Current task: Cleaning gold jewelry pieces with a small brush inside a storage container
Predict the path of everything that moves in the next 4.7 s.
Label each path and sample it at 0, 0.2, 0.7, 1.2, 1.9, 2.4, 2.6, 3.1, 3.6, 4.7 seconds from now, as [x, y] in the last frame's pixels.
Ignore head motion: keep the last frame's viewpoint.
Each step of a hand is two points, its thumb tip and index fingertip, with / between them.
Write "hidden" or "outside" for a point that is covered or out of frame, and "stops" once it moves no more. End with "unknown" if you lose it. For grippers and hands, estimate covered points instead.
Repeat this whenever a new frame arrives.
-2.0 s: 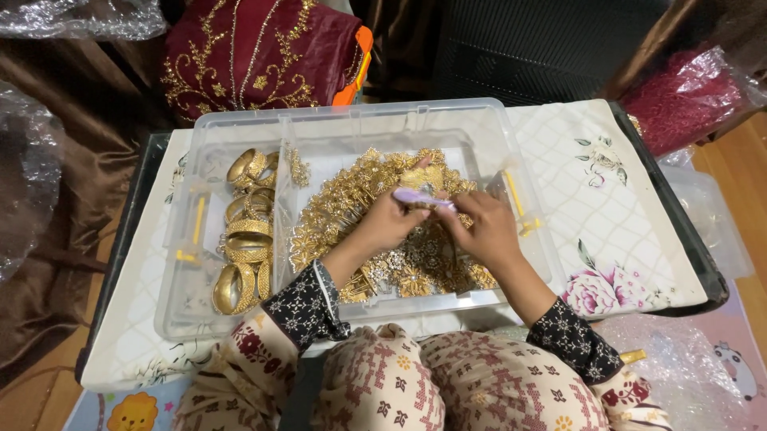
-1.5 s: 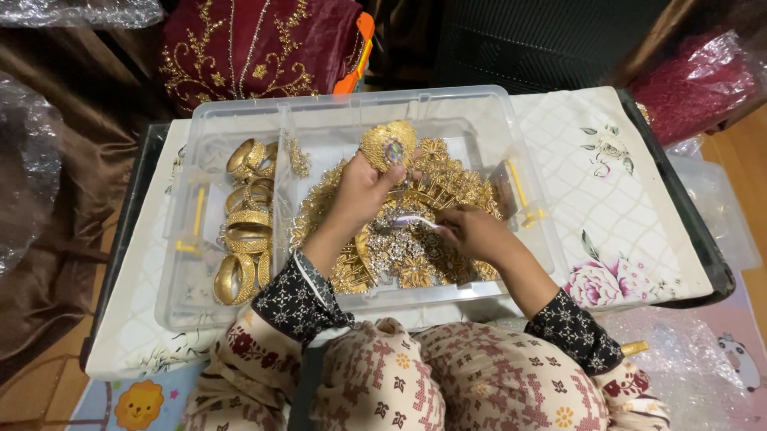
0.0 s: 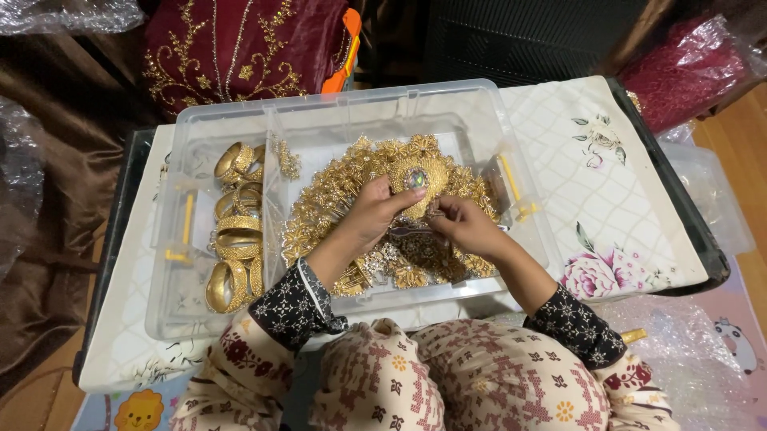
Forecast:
gold brooch with a central gem: [417, 183] [421, 195] [423, 206] [421, 211] [423, 219] [416, 196] [413, 191] [428, 186] [431, 183] [387, 148]
left hand: [430, 193]/[407, 179] [432, 203]/[412, 202] [437, 212]/[421, 201] [441, 219]/[413, 196] [439, 223]/[416, 196] [424, 190]/[397, 174] [419, 186]/[390, 171] [421, 184]/[403, 179] [424, 186]/[406, 168] [329, 121]/[372, 106]
right hand: [432, 224]/[430, 222] [434, 220]/[436, 222] [438, 211]/[441, 195] [451, 213]/[440, 185] [450, 220]/[441, 184] [426, 214]/[429, 181] [424, 214]/[431, 184] [433, 198]/[438, 207] [437, 191]/[449, 201] [394, 152]/[393, 145]

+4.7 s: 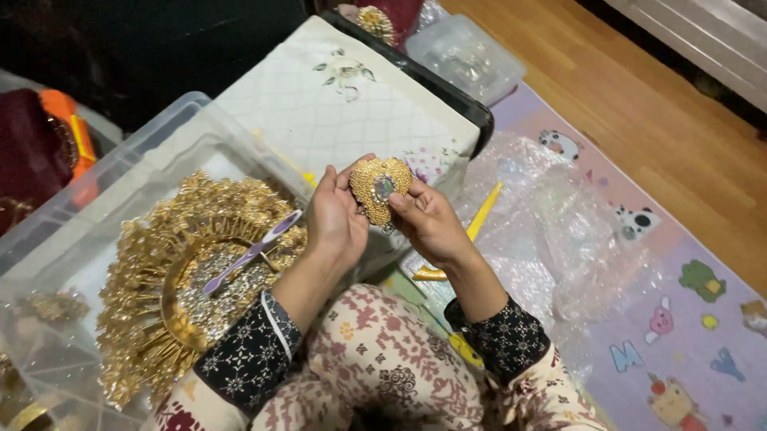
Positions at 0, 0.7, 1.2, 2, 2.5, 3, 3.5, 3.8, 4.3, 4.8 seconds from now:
gold brooch with a central gem: [381, 188] [427, 164] [428, 185] [407, 189] [395, 194] [389, 203] [392, 209] hidden hidden hidden
left hand: [325, 164]/[368, 147] [344, 131]/[384, 141] [348, 174]/[380, 169] [355, 189]/[380, 187] [361, 188]/[386, 189] [350, 198]/[373, 199] [383, 200]/[384, 203] [411, 231]/[392, 224] [505, 282]/[493, 233] [489, 231]/[465, 171]
right hand: [388, 193]/[387, 185] [438, 174]/[433, 163] [438, 193]/[445, 197] [406, 194]/[407, 193] [389, 218]/[391, 213] [394, 234]/[396, 220] [412, 215]/[409, 221] [422, 207]/[420, 209] [456, 204]/[467, 190] [472, 210]/[511, 177]

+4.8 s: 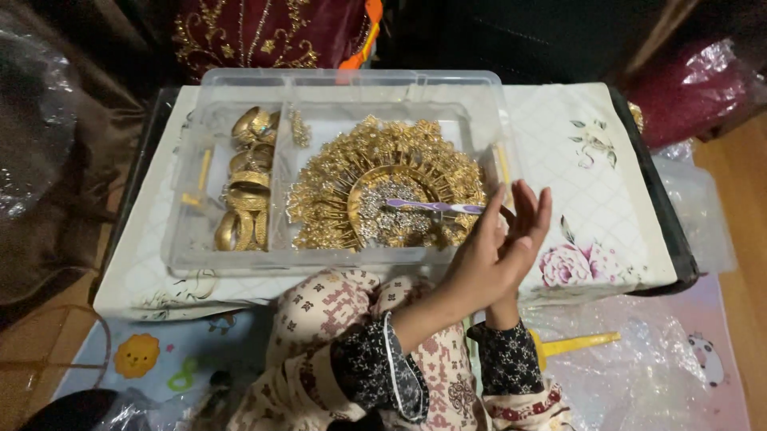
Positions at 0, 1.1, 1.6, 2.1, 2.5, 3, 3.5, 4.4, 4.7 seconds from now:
purple and white toothbrush: [434, 207] [442, 182] [449, 166] [452, 160] [451, 154] [438, 170] [445, 191] [448, 205] [454, 207]
silver rhinestone necklace: [393, 214] [393, 214] [393, 214] [396, 237] [385, 233] [385, 221] [390, 205] [394, 230] [384, 230]
left hand: [527, 242]/[505, 179] [414, 205]/[414, 186] [410, 226]/[411, 197] [402, 222]/[402, 208] [404, 204]/[409, 202] [407, 199]/[419, 186] [409, 200]/[414, 190] [404, 208]/[406, 205] [401, 195]/[417, 210]
right hand: [506, 219]/[550, 189] [448, 191]/[452, 199] [436, 155]/[444, 174] [437, 159]/[446, 172] [439, 160]/[447, 174] [415, 185]/[428, 185] [423, 204]/[426, 197] [426, 204]/[428, 203] [436, 199]/[434, 200]

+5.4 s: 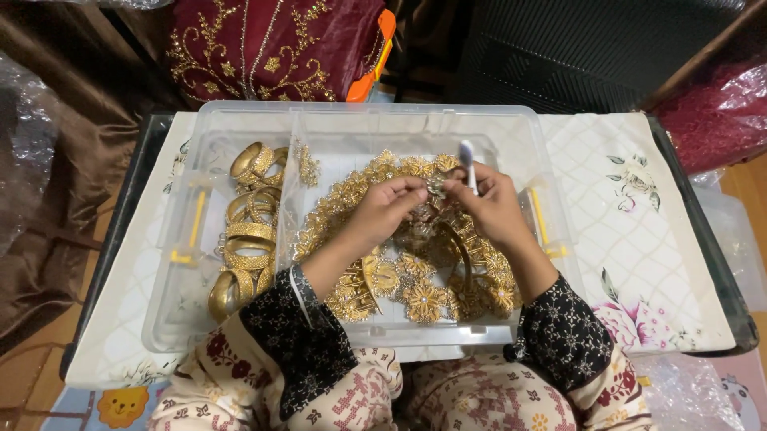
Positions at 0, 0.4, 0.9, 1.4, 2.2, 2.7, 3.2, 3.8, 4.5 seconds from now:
purple and white toothbrush: [473, 186] [476, 196] [476, 194] [470, 185] [439, 234] [443, 234] [466, 205] [503, 195] [508, 198]
silver rhinestone necklace: [430, 207] [431, 211] [434, 211] [433, 218] [412, 181] [414, 196] [417, 201] [451, 191] [462, 187]
left hand: [424, 192]/[431, 191] [434, 212]/[430, 206] [432, 205]/[437, 219] [429, 194]/[430, 190] [396, 163]/[406, 163] [404, 169]/[409, 160] [414, 161]/[435, 149] [424, 187]/[435, 159] [447, 211]/[442, 208]
right hand: [444, 185]/[445, 181] [449, 189]/[448, 186] [447, 191]/[448, 187] [444, 184]/[449, 171] [420, 236]/[406, 222] [403, 247]/[393, 228] [435, 198]/[438, 204] [485, 167]/[479, 175] [492, 171]/[487, 173]

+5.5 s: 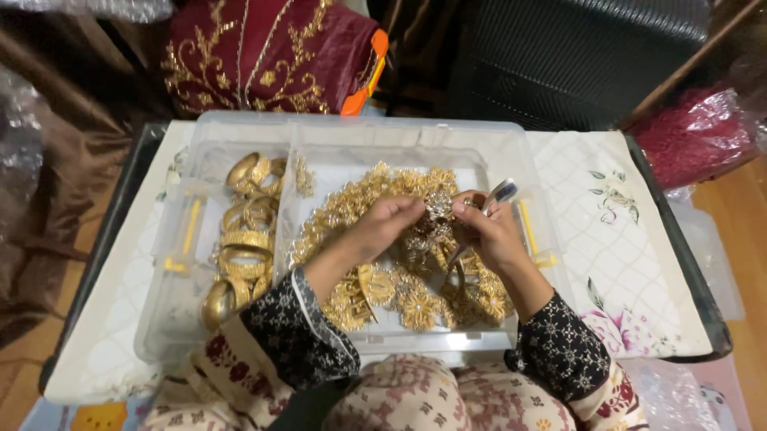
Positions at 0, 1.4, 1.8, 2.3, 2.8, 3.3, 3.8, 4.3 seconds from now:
silver rhinestone necklace: [434, 220] [440, 231] [448, 227] [446, 231] [446, 220] [441, 217] [435, 210] [426, 213]
left hand: [427, 204]/[429, 223] [435, 230]/[435, 211] [437, 225]/[441, 214] [442, 244]/[436, 232] [424, 224]/[425, 229] [423, 199]/[427, 228] [415, 188]/[422, 220] [406, 180]/[402, 217]
right hand: [455, 209]/[450, 206] [473, 206]/[463, 207] [477, 198]/[474, 207] [468, 202]/[464, 208] [475, 195]/[473, 205] [466, 195]/[472, 212] [461, 203]/[456, 205] [462, 203]/[455, 191]

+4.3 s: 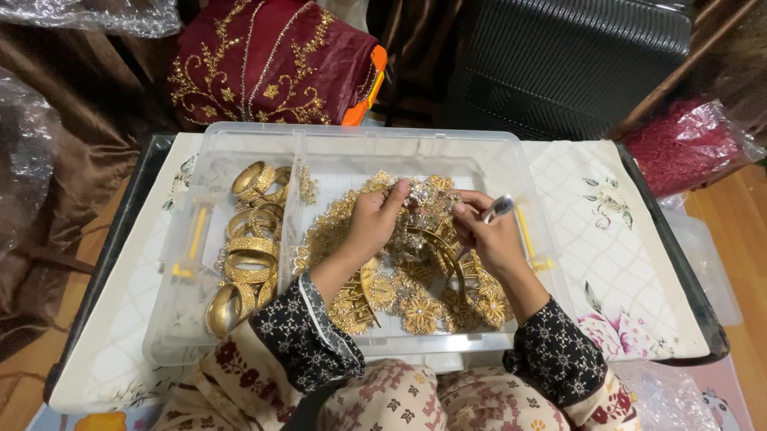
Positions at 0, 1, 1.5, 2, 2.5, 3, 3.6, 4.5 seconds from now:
purple and white toothbrush: [482, 226] [475, 215] [486, 204] [475, 212] stops
left hand: [404, 180]/[398, 217] [414, 200]/[426, 217] [410, 180]/[425, 194] [408, 194]/[416, 205] [398, 192]/[408, 207] [421, 209]/[424, 195] [408, 206]/[417, 191] [406, 197]/[419, 202]
right hand: [458, 205]/[451, 193] [450, 202]/[451, 187] [490, 185]/[470, 197] [443, 202]/[454, 203] [426, 195]/[443, 198] [455, 189]/[455, 210] [483, 179]/[463, 214] [451, 191]/[457, 217]

